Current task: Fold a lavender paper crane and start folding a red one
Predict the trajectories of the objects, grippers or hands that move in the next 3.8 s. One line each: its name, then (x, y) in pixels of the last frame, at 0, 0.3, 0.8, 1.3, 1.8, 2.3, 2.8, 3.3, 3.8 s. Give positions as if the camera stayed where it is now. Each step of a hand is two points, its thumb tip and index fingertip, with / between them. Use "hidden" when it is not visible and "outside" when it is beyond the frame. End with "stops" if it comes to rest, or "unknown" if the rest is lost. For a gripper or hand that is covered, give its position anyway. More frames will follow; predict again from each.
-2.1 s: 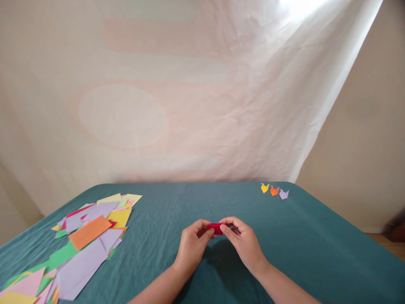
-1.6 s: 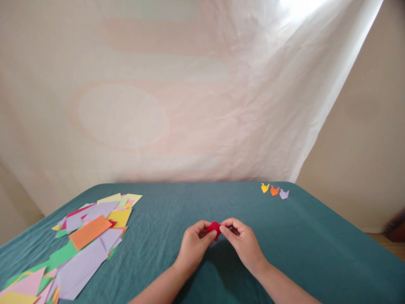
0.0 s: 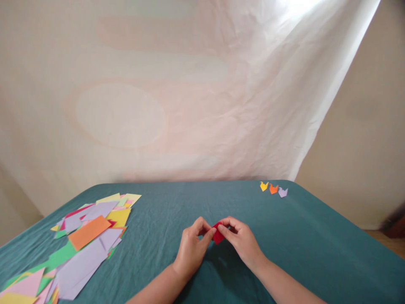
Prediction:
small folded red paper: (218, 234) (218, 235) (217, 241) (214, 230) (217, 234) (214, 231) (215, 233) (211, 224) (215, 230)
left hand: (214, 229)/(212, 234) (213, 229)/(218, 235) (213, 233)/(217, 240) (215, 229)/(215, 233) (210, 222)/(215, 232) (217, 232)/(214, 236) (221, 236)/(218, 240) (216, 228)/(211, 231) (221, 234)/(218, 234)

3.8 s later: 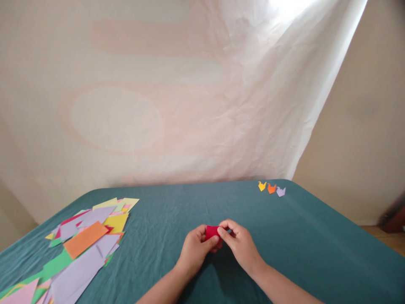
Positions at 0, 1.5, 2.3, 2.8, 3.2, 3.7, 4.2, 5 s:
small folded red paper: (213, 232) (216, 240) (215, 235) (215, 231) stops
left hand: (220, 237)/(217, 237) (219, 240)/(216, 241) (210, 233)/(210, 231) (210, 233)/(210, 234) (210, 232)/(213, 234) (211, 230)/(212, 232) (211, 227)/(208, 230) (211, 230)/(212, 234)
right hand: (220, 228)/(219, 235) (218, 230)/(221, 239) (218, 231)/(221, 238) (220, 229)/(221, 234) (219, 230)/(217, 237) (218, 233)/(215, 236) (216, 240)/(214, 229) (219, 231)/(213, 231)

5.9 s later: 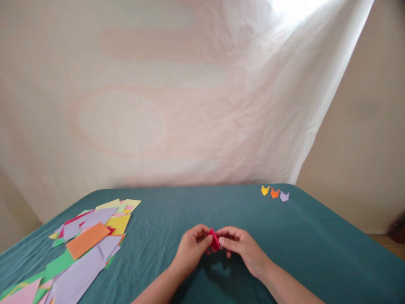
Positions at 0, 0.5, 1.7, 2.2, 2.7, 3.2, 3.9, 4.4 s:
left hand: (214, 235)/(213, 238) (215, 235)/(214, 237) (213, 241)/(217, 246) (214, 242)/(215, 245) (217, 240)/(216, 236) (216, 241)/(215, 227) (217, 239)/(217, 242) (218, 238)/(217, 242)
right hand: (221, 240)/(216, 237) (219, 239)/(216, 238) (219, 239)/(217, 242) (218, 241)/(219, 246) (219, 239)/(219, 235) stops

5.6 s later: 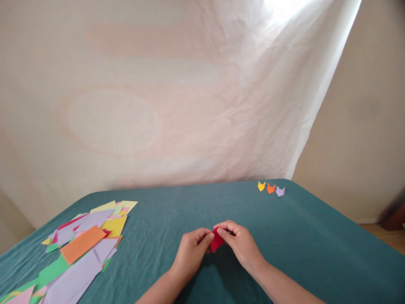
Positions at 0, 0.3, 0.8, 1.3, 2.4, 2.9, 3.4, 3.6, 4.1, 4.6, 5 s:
small folded red paper: (216, 240) (216, 243) (217, 244) (219, 251) (213, 232) (216, 231) (216, 234) (214, 237) (216, 237) stops
left hand: (214, 234)/(217, 244) (214, 236)/(217, 250) (214, 235)/(215, 252) (217, 244)/(222, 258) (212, 231)/(209, 236) (215, 233)/(212, 234) (213, 231)/(212, 238) (212, 232)/(211, 240) (215, 234)/(211, 236) (215, 232)/(212, 240) (216, 234)/(212, 240)
right hand: (219, 229)/(214, 229) (217, 230)/(212, 231) (216, 231)/(214, 236) (218, 234)/(219, 245) (217, 233)/(217, 240) (217, 232)/(216, 227) (216, 234)/(215, 233) (216, 232)/(217, 237) (219, 232)/(220, 238) stops

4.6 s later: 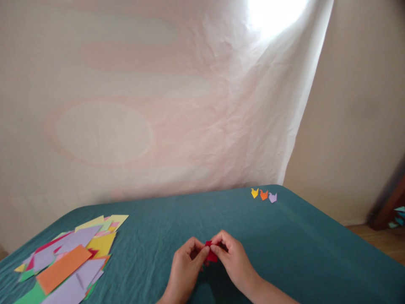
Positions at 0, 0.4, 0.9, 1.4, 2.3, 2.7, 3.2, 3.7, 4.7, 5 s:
left hand: (209, 246)/(207, 254) (210, 247)/(206, 255) (210, 247)/(211, 253) (210, 248)/(211, 258) (211, 251)/(209, 262) (207, 245)/(205, 252) (207, 246)/(205, 254) (205, 245)/(204, 248) (202, 241)/(203, 248) (210, 251)/(208, 258)
right hand: (212, 245)/(213, 250) (212, 243)/(214, 248) (211, 244)/(211, 240) (210, 246)/(211, 249) (213, 241)/(215, 250) (208, 253)/(210, 258) (208, 252)/(211, 262) (211, 250)/(213, 256) (218, 239)/(218, 244) (213, 245)/(213, 253)

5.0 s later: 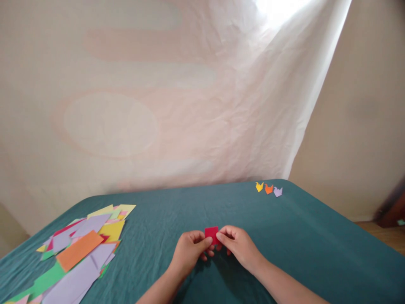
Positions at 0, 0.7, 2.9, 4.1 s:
small folded red paper: (212, 236) (210, 238) (211, 246) (211, 245)
left hand: (215, 240)/(213, 245) (209, 231)/(209, 237) (203, 261)/(210, 265) (204, 264)/(218, 255)
right hand: (218, 234)/(218, 241) (219, 233)/(220, 242) (217, 244)/(218, 250) (221, 245)/(217, 252)

